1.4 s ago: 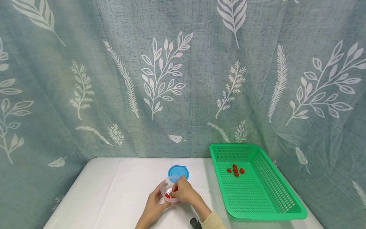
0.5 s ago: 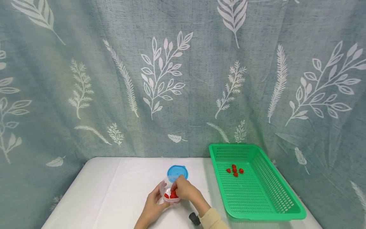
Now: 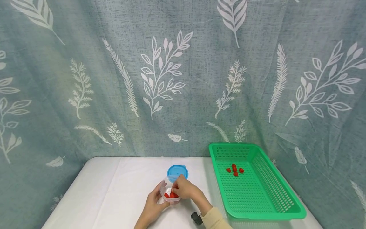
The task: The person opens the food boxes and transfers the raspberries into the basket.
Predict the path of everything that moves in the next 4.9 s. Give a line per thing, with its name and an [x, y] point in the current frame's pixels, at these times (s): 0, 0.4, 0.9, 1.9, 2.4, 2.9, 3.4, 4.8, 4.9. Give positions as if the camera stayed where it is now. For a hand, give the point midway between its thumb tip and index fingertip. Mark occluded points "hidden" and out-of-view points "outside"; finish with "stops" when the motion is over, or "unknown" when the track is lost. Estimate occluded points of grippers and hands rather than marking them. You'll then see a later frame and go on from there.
red raspberry: hidden [172, 193] [170, 189] [176, 175] [203, 163] [228, 151] [230, 156] [230, 167] [230, 167]
right hand: [178, 190] [177, 189] [176, 185] [182, 172] [208, 160] [231, 149] [234, 154] [218, 141] [213, 143]

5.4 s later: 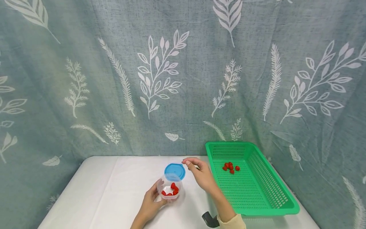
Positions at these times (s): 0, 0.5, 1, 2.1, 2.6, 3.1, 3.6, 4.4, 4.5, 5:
red raspberry: [164, 193] [164, 193] [164, 193] hidden [164, 192] [164, 191] [164, 182] [167, 178] [168, 178] [173, 180]
right hand: [188, 161] [177, 178] [171, 180] [170, 190] [170, 190] [169, 189] [170, 182] [173, 175] [173, 176] [176, 178]

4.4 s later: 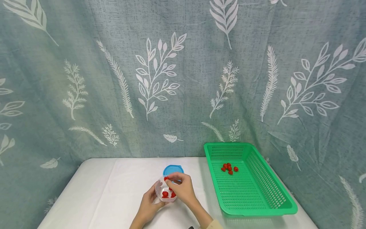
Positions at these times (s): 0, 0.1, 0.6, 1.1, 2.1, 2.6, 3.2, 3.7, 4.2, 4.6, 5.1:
red raspberry: [166, 179] [166, 179] [171, 181] [186, 174] [220, 145] [219, 150] [219, 160] [215, 173] stops
right hand: [171, 176] [172, 177] [175, 179] [189, 174] [222, 145] [221, 149] [224, 154] [219, 147] [200, 152] [182, 172] [170, 184]

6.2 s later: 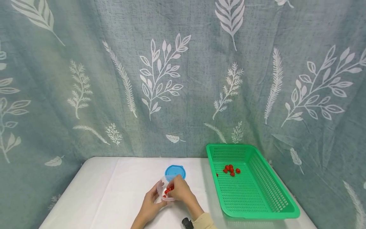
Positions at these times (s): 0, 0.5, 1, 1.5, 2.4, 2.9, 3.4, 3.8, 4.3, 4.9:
red raspberry: [167, 191] [165, 187] [171, 178] [189, 174] [227, 147] [224, 152] [222, 158] [220, 165] stops
right hand: [173, 189] [171, 185] [176, 177] [193, 172] [229, 146] [226, 151] [225, 155] [219, 150] [201, 151] [180, 175]

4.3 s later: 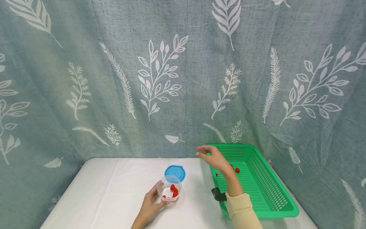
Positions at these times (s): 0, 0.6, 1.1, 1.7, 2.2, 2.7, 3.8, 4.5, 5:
red raspberry: [164, 197] [164, 197] [164, 197] [164, 197] [165, 195] hidden [165, 192] [164, 185] [170, 177]
right hand: [200, 151] [180, 175] [171, 187] [171, 191] [170, 190] [171, 193] [170, 192] [170, 184] [175, 177]

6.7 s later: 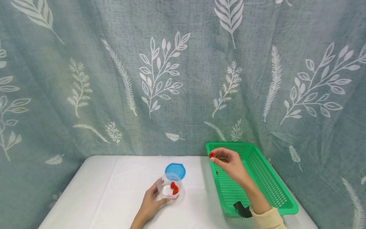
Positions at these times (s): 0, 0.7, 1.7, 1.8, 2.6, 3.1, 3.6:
red raspberry: [212, 155] [226, 147] [221, 157] [221, 157] [222, 172] stops
right hand: [214, 156] [227, 147] [224, 156] [224, 157] [216, 144] [201, 145] [180, 170]

